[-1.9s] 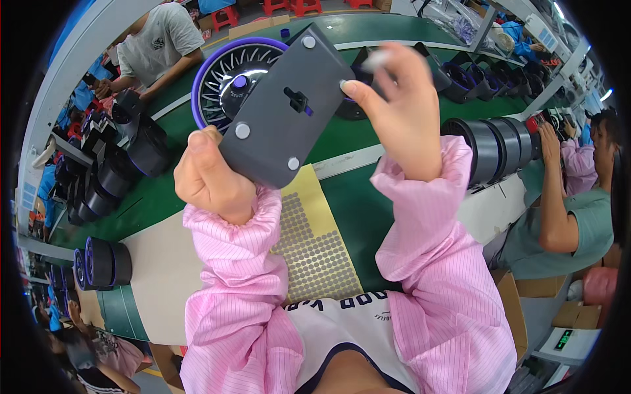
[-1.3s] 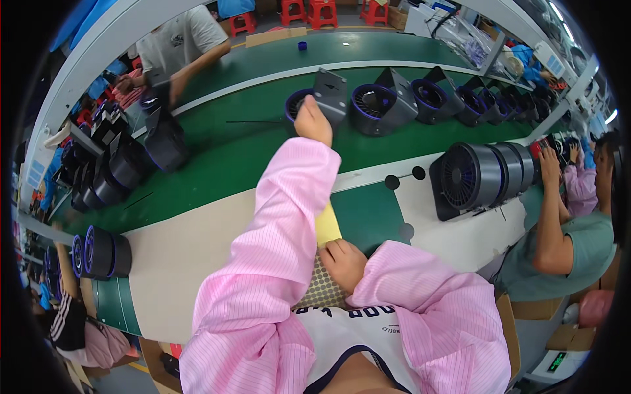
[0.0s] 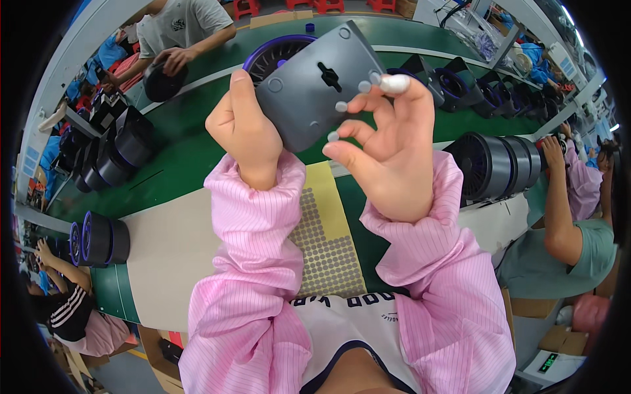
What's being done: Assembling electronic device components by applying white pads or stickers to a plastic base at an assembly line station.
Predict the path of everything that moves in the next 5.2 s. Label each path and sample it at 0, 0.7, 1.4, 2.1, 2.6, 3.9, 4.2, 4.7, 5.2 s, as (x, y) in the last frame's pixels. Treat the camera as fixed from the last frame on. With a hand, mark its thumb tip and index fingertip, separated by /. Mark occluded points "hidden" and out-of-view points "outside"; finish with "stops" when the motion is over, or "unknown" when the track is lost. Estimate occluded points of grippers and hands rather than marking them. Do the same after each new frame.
black and purple desk fan: (308, 87) (289, 94) (288, 89) (314, 89) (308, 87) (337, 86) stops
black and purple desk fan: hidden hidden hidden hidden hidden (168, 76) (221, 80) (259, 79) (301, 98)
left hand: (234, 67)/(267, 105) (245, 78)/(276, 100) (257, 92)/(283, 123) (198, 119)/(242, 132) (199, 118)/(244, 130) (273, 134)/(279, 133) (230, 98)/(207, 97) (205, 73)/(227, 72) (258, 119)/(272, 148)
right hand: (332, 151)/(380, 77) (340, 122)/(372, 64) (341, 76)/(388, 26) (401, 83)/(408, 77) (373, 94)/(387, 77) (331, 247)/(328, 242) (335, 229)/(331, 226) (344, 193)/(351, 170) (324, 133)/(408, 47)

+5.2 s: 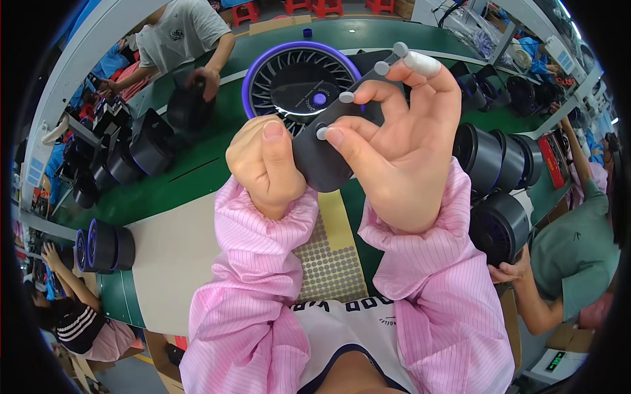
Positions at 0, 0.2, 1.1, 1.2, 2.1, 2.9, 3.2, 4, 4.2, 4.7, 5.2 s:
black and purple desk fan: (311, 103) (316, 103) (321, 104) (319, 106) (318, 108) (321, 102) (321, 76) (354, 91) stops
black and purple desk fan: hidden hidden hidden hidden hidden hidden hidden hidden (137, 97) (137, 97) (261, 68)
left hand: (270, 124)/(283, 152) (275, 125)/(289, 153) (254, 109)/(283, 136) (249, 117)/(279, 140) (206, 137)/(254, 138) (225, 125)/(264, 149) (261, 64)/(283, 84) (359, 153)/(351, 139) (358, 190)/(351, 171) (322, 224)/(325, 205) (271, 68)/(262, 67)
right hand: (334, 137)/(411, 53) (341, 137)/(414, 55) (360, 147)/(408, 90) (384, 113)/(433, 68) (407, 113)/(405, 111) (405, 99)/(424, 93) (332, 243)/(335, 223) (344, 255)/(344, 250) (343, 250)/(342, 245) (359, 224)/(358, 212) (353, 229)/(355, 208)

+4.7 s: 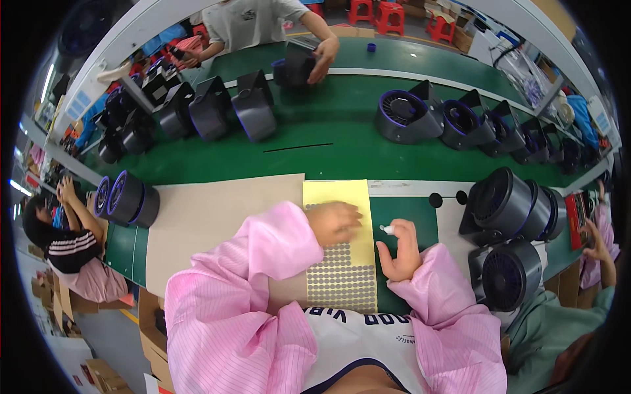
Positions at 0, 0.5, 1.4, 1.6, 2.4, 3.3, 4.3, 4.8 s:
black and purple desk fan: (298, 65) (326, 71) (406, 113) (417, 119) (413, 131) (429, 127) (409, 100) (410, 114)
left hand: (350, 233)/(358, 216) (333, 74)/(325, 70) (336, 115)/(339, 150) (338, 118)/(341, 152) (315, 106)/(337, 123) (276, 114)/(316, 131) (384, 81)/(391, 97) (310, 121)/(285, 112)
right hand: (386, 241)/(389, 229) (378, 245)/(386, 225) (390, 147)/(464, 91) (390, 146)/(462, 93) (404, 160)/(453, 121) (453, 144)/(460, 137) (355, 274)/(356, 266) (358, 276)/(358, 269)

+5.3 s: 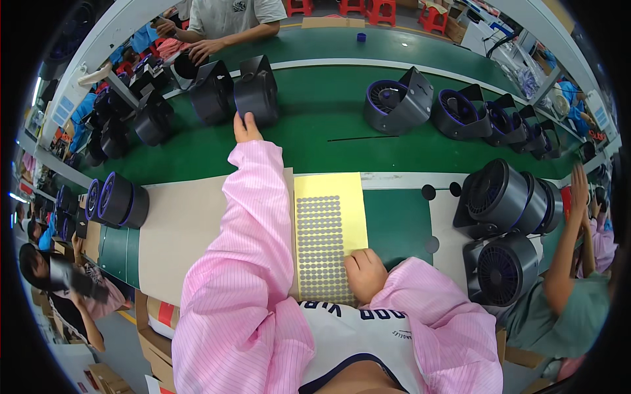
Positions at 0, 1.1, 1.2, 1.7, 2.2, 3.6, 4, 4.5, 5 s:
black and purple desk fan: (256, 94) (278, 93) (278, 93) (278, 93) (278, 93) hidden hidden hidden hidden
black and purple desk fan: (212, 95) (215, 91) (218, 89) (220, 90) (302, 80) stops
black and purple desk fan: (154, 119) (154, 119) (154, 119) (154, 119) (156, 112) (193, 105) stops
black and purple desk fan: hidden (188, 67) (188, 67) (188, 67) (188, 67) (381, 81) (366, 85) (372, 103) (378, 110)
left hand: (251, 114)/(240, 112) (238, 107)/(204, 108) (240, 109)/(208, 105) (220, 110)/(201, 97) (183, 117)/(154, 125) (384, 92)/(380, 88) (330, 58)/(340, 73) (347, 103)/(347, 138) (332, 91)/(339, 131)
right hand: (352, 270)/(349, 263) (353, 269)/(350, 262) (353, 269)/(350, 263) (351, 269)/(350, 263) (355, 272)/(352, 263) (347, 269)/(347, 263) (348, 263)/(347, 257) (399, 142)/(473, 88) (405, 178)/(468, 134)

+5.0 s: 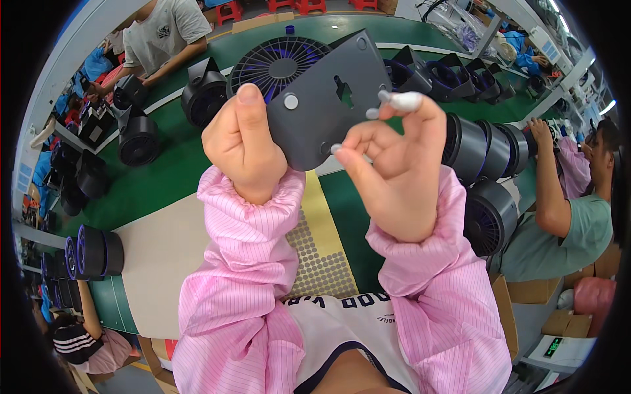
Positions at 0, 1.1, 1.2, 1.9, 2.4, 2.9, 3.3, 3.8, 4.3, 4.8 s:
left hand: (247, 86)/(267, 124) (260, 107)/(271, 135) (246, 103)/(264, 135) (223, 101)/(257, 133) (225, 106)/(256, 139) (227, 107)/(259, 138) (258, 106)/(275, 135) (283, 115)/(291, 147) (272, 111)/(286, 144) (278, 88)/(283, 115)
right hand: (344, 153)/(398, 91) (396, 62)/(427, 40) (408, 72)/(429, 55) (393, 104)/(401, 97) (403, 100)/(406, 95) (395, 102)/(401, 98) (393, 68)/(440, 36) (401, 66)/(434, 48) (402, 66)/(431, 46) (391, 73)/(427, 59)

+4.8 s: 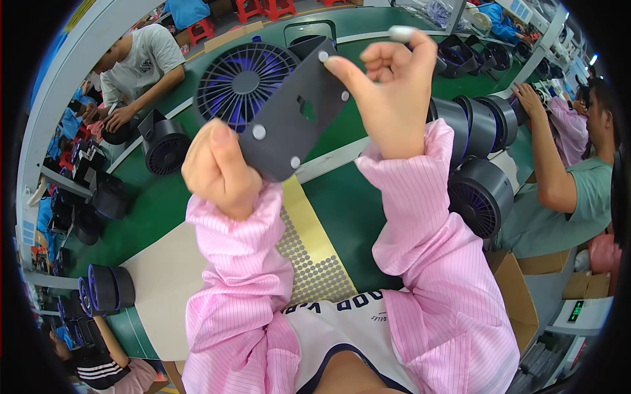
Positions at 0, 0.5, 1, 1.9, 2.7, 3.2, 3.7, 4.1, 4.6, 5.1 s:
black and purple desk fan: (271, 101) (301, 78) (311, 88) hidden hidden hidden hidden hidden hidden hidden
black and purple desk fan: hidden (322, 48) (320, 49) (238, 98) (247, 123) (256, 122) (267, 125) (270, 126) (256, 122) (259, 116)
left hand: (222, 119)/(237, 141) (289, 56)/(286, 65) (300, 36)/(288, 38) (222, 129)/(176, 121) (255, 149)/(201, 129) (268, 154)/(218, 132) (256, 161)/(213, 149) (258, 167)/(214, 155) (218, 147)/(185, 158) (242, 149)/(188, 140)
right hand: (338, 72)/(376, 48) (325, 275)/(318, 263) (326, 278)/(319, 276) (322, 250)/(314, 243) (298, 142)/(334, 48) (275, 118)/(334, 13) (357, 58)/(394, 22) (351, 61)/(380, 29) (361, 108)/(358, 107) (348, 112)/(354, 99)

